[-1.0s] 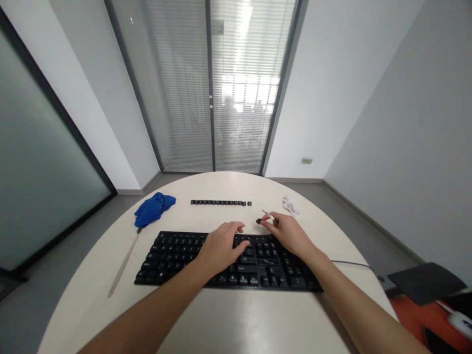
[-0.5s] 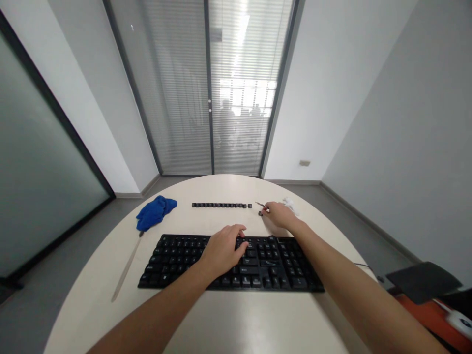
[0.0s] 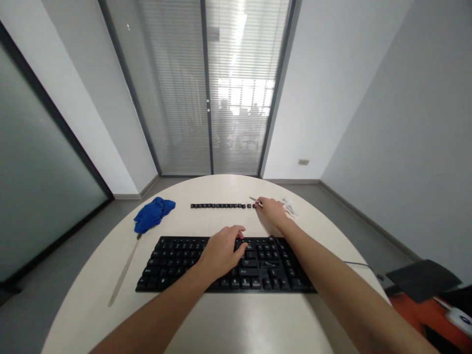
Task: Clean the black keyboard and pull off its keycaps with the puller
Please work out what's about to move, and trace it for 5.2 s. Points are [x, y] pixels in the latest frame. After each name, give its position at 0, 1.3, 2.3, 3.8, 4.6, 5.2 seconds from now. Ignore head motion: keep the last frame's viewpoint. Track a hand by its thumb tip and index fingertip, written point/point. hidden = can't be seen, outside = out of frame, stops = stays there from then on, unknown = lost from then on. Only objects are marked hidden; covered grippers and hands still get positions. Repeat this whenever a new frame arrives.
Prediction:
black binder clip used as keycap puller: [258, 202] [285, 209] [280, 224] [262, 229] [263, 229] [263, 238]
left hand: [244, 244]/[245, 232] [248, 248]/[248, 238] [248, 247]/[248, 240] [250, 248]/[250, 242] [249, 248]/[251, 240] [248, 246]/[247, 239]
right hand: [257, 204]/[258, 204] [274, 206]/[272, 216] [273, 230]/[272, 236] [253, 235]/[249, 235] [254, 235]/[252, 242] [253, 242]/[246, 238]

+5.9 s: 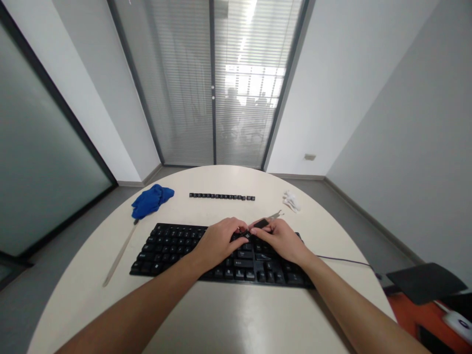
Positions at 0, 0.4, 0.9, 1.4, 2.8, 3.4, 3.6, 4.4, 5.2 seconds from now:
black binder clip used as keycap puller: [262, 223] [261, 222] [269, 220] [258, 226] [265, 194] [263, 194] [268, 191] [288, 207] [267, 218]
black keycap: hidden hidden [246, 231] [248, 233] [259, 200] stops
left hand: [247, 240]/[247, 231] [248, 239]/[250, 232] [246, 236]/[244, 229] [247, 237]/[243, 231] [244, 237]/[246, 223] [243, 237]/[246, 223] [243, 237]/[246, 224] [242, 236]/[245, 233] [249, 259]/[251, 244]
right hand: [251, 228]/[267, 246] [251, 228]/[249, 228] [260, 217]/[255, 224] [251, 231]/[249, 233] [262, 197]/[264, 198] [260, 197]/[262, 196] [263, 190]/[265, 193] [275, 205]/[278, 219] [260, 216]/[253, 210]

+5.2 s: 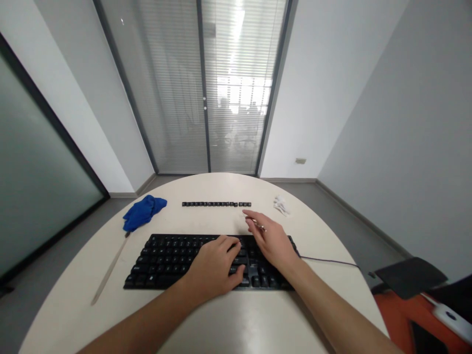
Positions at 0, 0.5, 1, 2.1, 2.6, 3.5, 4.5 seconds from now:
black keyboard: [219, 262] [231, 258] [250, 256] [273, 258] stops
black binder clip used as keycap puller: [256, 223] [247, 232] [262, 218] [214, 253] [186, 232] [195, 232] [194, 228]
left hand: [240, 266]/[242, 250] [232, 252]/[234, 249] [202, 268]/[199, 233] [213, 255]/[220, 242] [182, 225]/[188, 224] [197, 234]/[201, 231] [198, 232]/[194, 238]
right hand: [249, 221]/[242, 216] [244, 232]/[240, 232] [257, 219]/[253, 215] [219, 254]/[214, 251] [219, 253]/[212, 242] [200, 242]/[198, 243] [203, 243]/[196, 240]

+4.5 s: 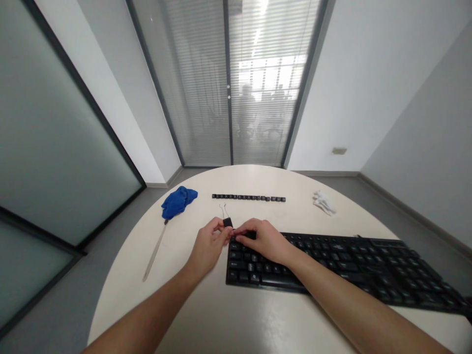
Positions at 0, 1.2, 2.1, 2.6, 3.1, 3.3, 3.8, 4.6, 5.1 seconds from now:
black binder clip used as keycap puller: [228, 222] [227, 223] [227, 220] [226, 221] [228, 225] [226, 223] [232, 230] [237, 220] [249, 210]
left hand: [232, 227]/[228, 233] [233, 228]/[232, 230] [231, 227]/[229, 230] [231, 226]/[228, 230] [232, 229]/[231, 230] [232, 228]/[230, 231] [235, 233]/[237, 234] [228, 228]/[228, 225] [222, 232]/[224, 226]
right hand: [237, 238]/[230, 234] [235, 238]/[234, 232] [234, 238]/[233, 233] [234, 240]/[233, 233] [234, 237]/[234, 231] [234, 237]/[234, 233] [236, 235]/[235, 230] [237, 231]/[241, 229] [242, 225]/[245, 216]

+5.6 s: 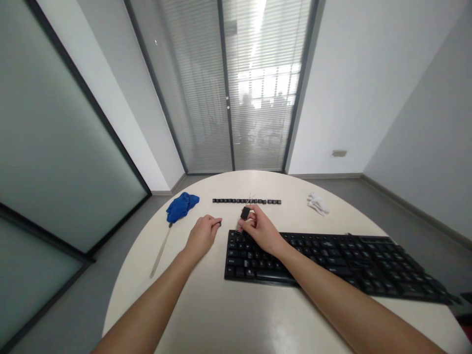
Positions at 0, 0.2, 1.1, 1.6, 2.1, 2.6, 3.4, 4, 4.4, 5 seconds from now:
black binder clip used as keycap puller: [245, 212] [245, 213] [245, 214] [244, 218] [240, 224] [240, 226] [244, 227] [247, 221] [248, 218] [247, 216]
black keycap: [220, 223] [211, 214] [208, 204] stops
left hand: [218, 224]/[222, 221] [211, 214]/[214, 213] [208, 204]/[208, 203] [208, 204]/[204, 197] [229, 220]/[232, 219] [232, 228]/[234, 231] [230, 229]/[238, 230] [237, 241]/[239, 237] [238, 240]/[239, 229] [239, 236]/[237, 227]
right hand: [240, 221]/[243, 212] [240, 221]/[243, 212] [239, 221]/[242, 213] [238, 226]/[241, 217] [237, 231]/[237, 224] [239, 234]/[238, 230] [238, 232]/[238, 231] [243, 223]/[244, 222] [243, 220]/[246, 218] [244, 217]/[244, 218]

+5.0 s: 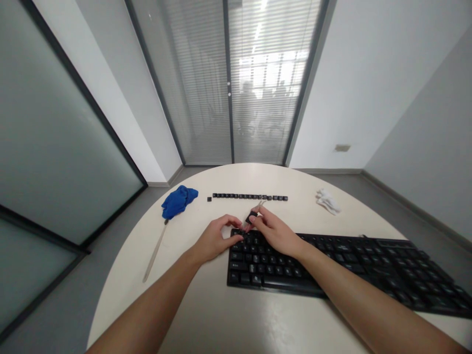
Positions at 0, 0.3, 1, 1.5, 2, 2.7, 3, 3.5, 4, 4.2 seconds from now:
black keycap: [241, 232] [242, 231] [242, 228] [224, 215] [218, 201] [213, 199] stops
left hand: [243, 237]/[241, 226] [244, 235]/[248, 230] [243, 231]/[245, 226] [226, 218]/[226, 214] [219, 204]/[219, 201] [214, 201]/[215, 197] [215, 201]/[215, 197] [212, 201]/[212, 194] stops

